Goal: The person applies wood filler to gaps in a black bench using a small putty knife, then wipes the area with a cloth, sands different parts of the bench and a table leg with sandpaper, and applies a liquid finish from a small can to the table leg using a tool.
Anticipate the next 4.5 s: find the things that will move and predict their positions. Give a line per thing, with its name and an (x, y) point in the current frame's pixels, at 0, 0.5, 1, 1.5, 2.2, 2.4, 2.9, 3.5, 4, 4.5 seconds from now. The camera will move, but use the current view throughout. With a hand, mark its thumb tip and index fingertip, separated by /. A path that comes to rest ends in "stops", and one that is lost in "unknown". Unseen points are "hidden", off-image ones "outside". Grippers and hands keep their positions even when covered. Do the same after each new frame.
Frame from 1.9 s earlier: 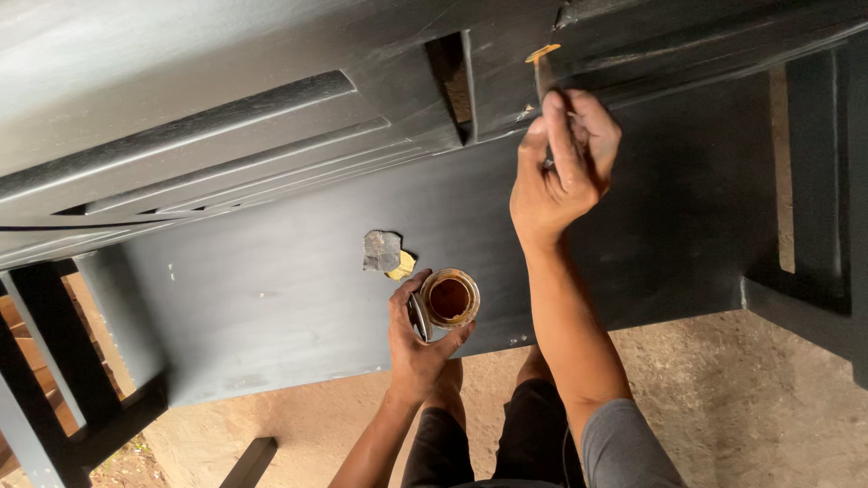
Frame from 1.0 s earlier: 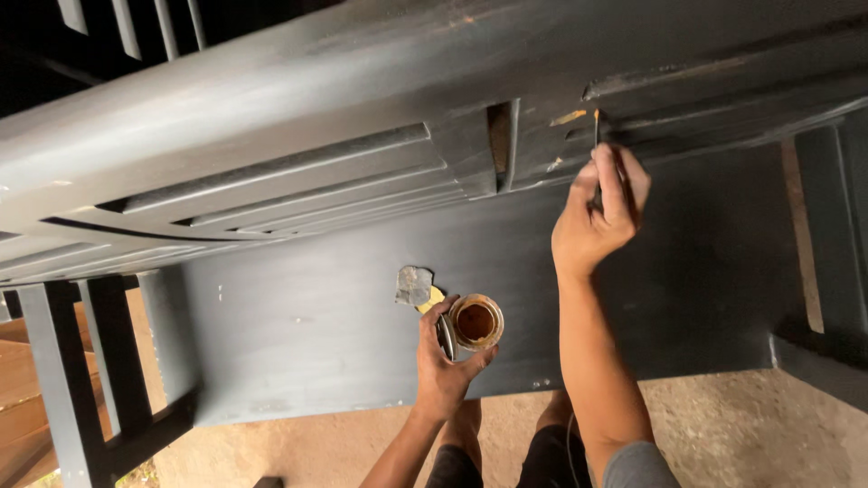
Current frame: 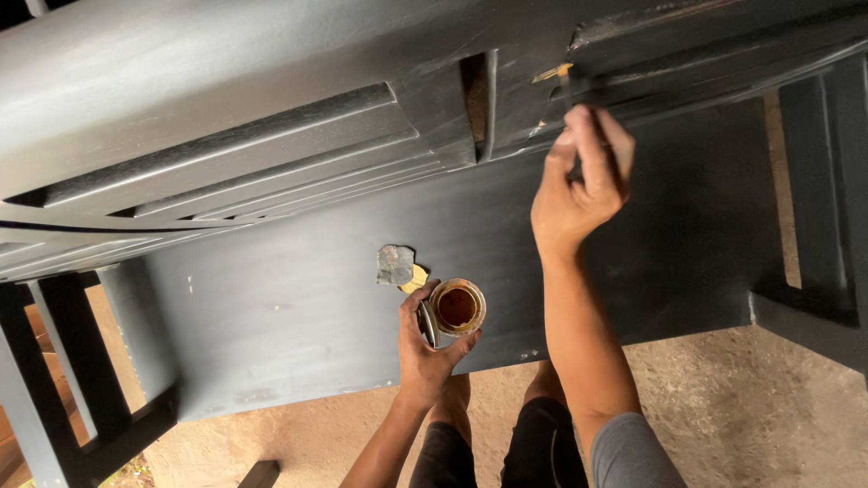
small metal can of wood filler with lid: (457, 308) (451, 308) (446, 308) (442, 306) stops
small pointed metal putty knife: (574, 103) (548, 108) (522, 115) (521, 121) (531, 118) (518, 123) (519, 121) (524, 125) (538, 118) (527, 123)
left hand: (477, 333)/(428, 287) (471, 335)/(423, 288) (466, 334)/(417, 288) (462, 331)/(415, 287) stops
right hand: (569, 133)/(576, 109) (537, 134)/(545, 110) (514, 139)/(524, 116) (515, 138)/(520, 117) (528, 137)/(533, 117) (519, 144)/(520, 124) (521, 141)/(517, 124) (527, 147)/(523, 127) (536, 140)/(540, 120) (528, 149)/(527, 128)

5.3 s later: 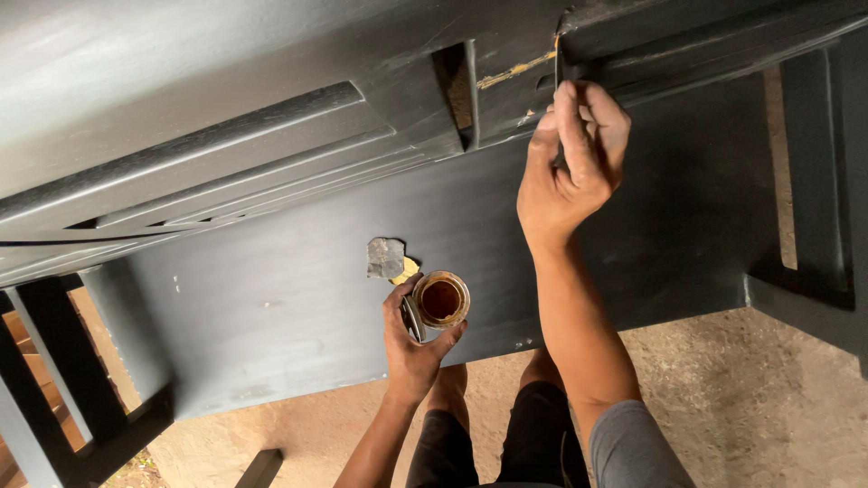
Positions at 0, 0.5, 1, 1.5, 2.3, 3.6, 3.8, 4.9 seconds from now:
small metal can of wood filler with lid: (439, 300) (451, 298) (455, 298) (459, 297) (459, 299) (459, 301) (460, 298) (497, 420)
small pointed metal putty knife: (559, 81) (580, 74) (568, 78) (584, 77) (572, 92) (569, 98) (531, 153) (642, 374)
left hand: (463, 325)/(412, 281) (476, 325)/(422, 281) (479, 324)/(426, 280) (480, 324)/(429, 279) (481, 326)/(428, 281) (482, 328)/(428, 284) (484, 323)/(429, 281) (537, 437)/(456, 418)
right hand: (549, 111)/(559, 85) (564, 99)/(578, 71) (565, 108)/(573, 77) (586, 108)/(589, 79) (575, 117)/(574, 90) (580, 116)/(574, 94) (553, 168)/(543, 139) (657, 390)/(620, 369)

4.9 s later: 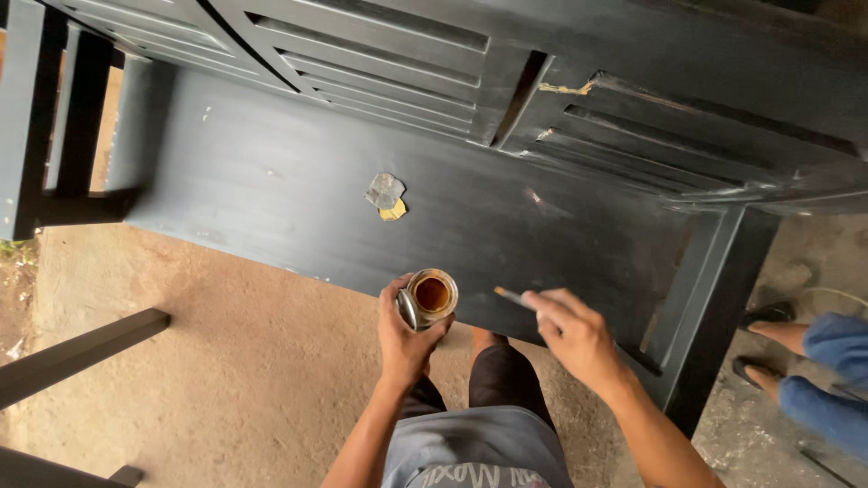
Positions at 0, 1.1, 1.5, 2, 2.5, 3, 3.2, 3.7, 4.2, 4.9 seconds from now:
small metal can of wood filler with lid: (431, 294) (436, 307) (434, 311) (435, 319) (400, 370) outside outside outside outside (209, 319)
small pointed metal putty knife: (532, 304) (636, 94) (627, 96) (620, 104) (520, 374) (481, 430) (577, 394) (507, 427) outside (196, 304)
left hand: (449, 317)/(407, 280) (454, 329)/(409, 292) (453, 331)/(407, 296) (455, 339)/(407, 304) (424, 386)/(367, 362) outside/(293, 483) outside outside outside (234, 356)/(165, 301)
right hand: (534, 317)/(521, 294) (616, 80)/(591, 66) (617, 92)/(582, 70) (602, 111)/(572, 91) (506, 385)/(473, 380) (491, 436)/(469, 425) (569, 392)/(562, 379) (504, 434)/(501, 416) outside (195, 339)/(219, 278)

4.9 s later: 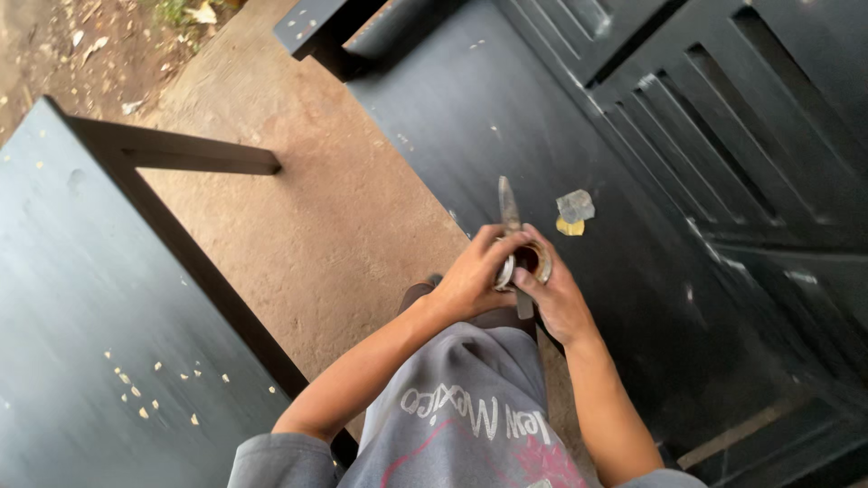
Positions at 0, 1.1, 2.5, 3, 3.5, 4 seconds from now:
small metal can of wood filler with lid: (525, 262) (492, 166) (485, 181) (518, 195) (597, 153) (479, 192)
small pointed metal putty knife: (514, 241) (513, 197) (481, 181) (509, 193) (586, 140) (469, 183)
grey sandpaper piece with yellow back: (575, 206) (575, 206) (583, 209) (601, 243) (621, 259) (732, 174)
left hand: (513, 297)/(526, 235) (488, 187)/(499, 149) (477, 192)/(497, 171) (509, 210)/(530, 184) (581, 180)/(614, 124) (478, 206)/(489, 169)
right hand: (515, 273)/(529, 229) (512, 207)/(512, 207) (576, 211)/(614, 209) (607, 246)/(603, 240) (628, 267)/(624, 256) (704, 180)/(733, 172)

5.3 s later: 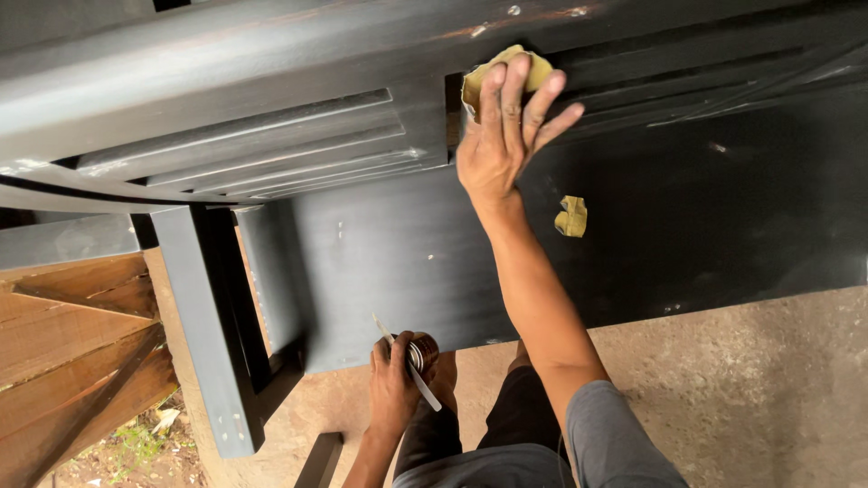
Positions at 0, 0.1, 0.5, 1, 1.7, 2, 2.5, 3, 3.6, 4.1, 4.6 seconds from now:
small metal can of wood filler with lid: (420, 352) (421, 355) (420, 354) (420, 353) (432, 350) (437, 344) (441, 307) (461, 323) (366, 316) stops
small pointed metal putty knife: (408, 363) (407, 365) (406, 366) (410, 361) (420, 361) (425, 354) (423, 322) (445, 335) (345, 323) stops
grey sandpaper piece with yellow back: (505, 77) (530, 78) (518, 76) (526, 78) (580, 111) (535, 118) (580, 202) (582, 210) (485, 98) (482, 98) (459, 92)
left hand: (433, 370)/(407, 332) (433, 371)/(408, 333) (429, 372)/(406, 332) (433, 369)/(409, 330) (443, 366)/(419, 329) (454, 360)/(426, 321) (457, 325)/(428, 286) (474, 341)/(451, 300) (377, 336)/(358, 291) stops
right hand: (482, 94)/(511, 63) (479, 96)/(506, 64) (489, 94)/(500, 62) (474, 113)/(493, 74) (591, 137)/(583, 115) (530, 128)/(555, 105) (580, 197)/(571, 179) (564, 215)/(564, 210) (469, 94)/(505, 71) (461, 92)/(501, 69) (433, 92)/(464, 74)

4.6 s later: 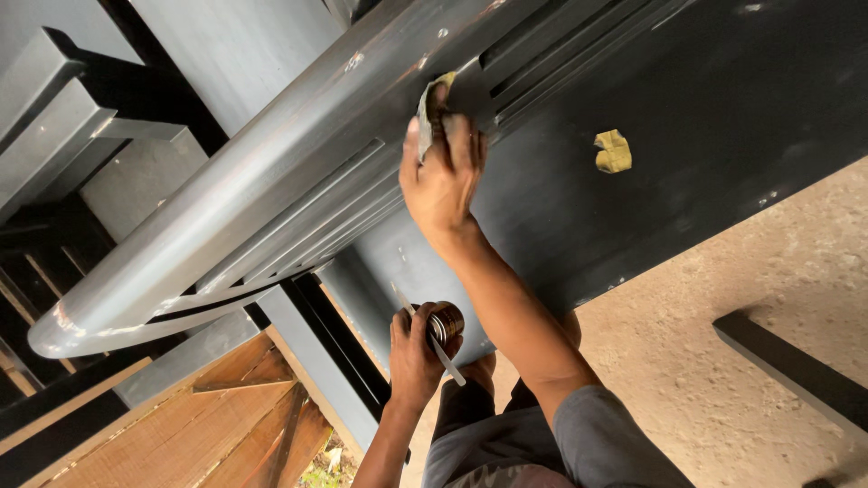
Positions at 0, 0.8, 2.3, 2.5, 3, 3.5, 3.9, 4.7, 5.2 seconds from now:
small metal can of wood filler with lid: (445, 323) (445, 338) (479, 343) (482, 344) (467, 350) (468, 346) (462, 346) (446, 352) (447, 355)
small pointed metal putty knife: (430, 336) (430, 349) (465, 355) (467, 358) (453, 364) (456, 364) (446, 361) (435, 365) (434, 368)
grey sandpaper piece with yellow back: (434, 111) (446, 108) (500, 92) (427, 120) (466, 78) (486, 93) (439, 95) (458, 86) (504, 83)
left hand: (460, 340)/(431, 303) (462, 354)/(433, 317) (496, 358)/(466, 321) (498, 358)/(467, 323) (481, 365)/(455, 331) (483, 360)/(451, 324) (476, 363)/(446, 327) (466, 366)/(435, 331) (466, 368)/(432, 331)
right hand: (412, 123)/(432, 94) (430, 114)/(448, 84) (481, 111)/(492, 85) (421, 149)/(433, 98) (443, 103)/(446, 76) (471, 113)/(475, 100) (426, 128)/(442, 80) (435, 112)/(444, 78) (486, 99)/(490, 78)

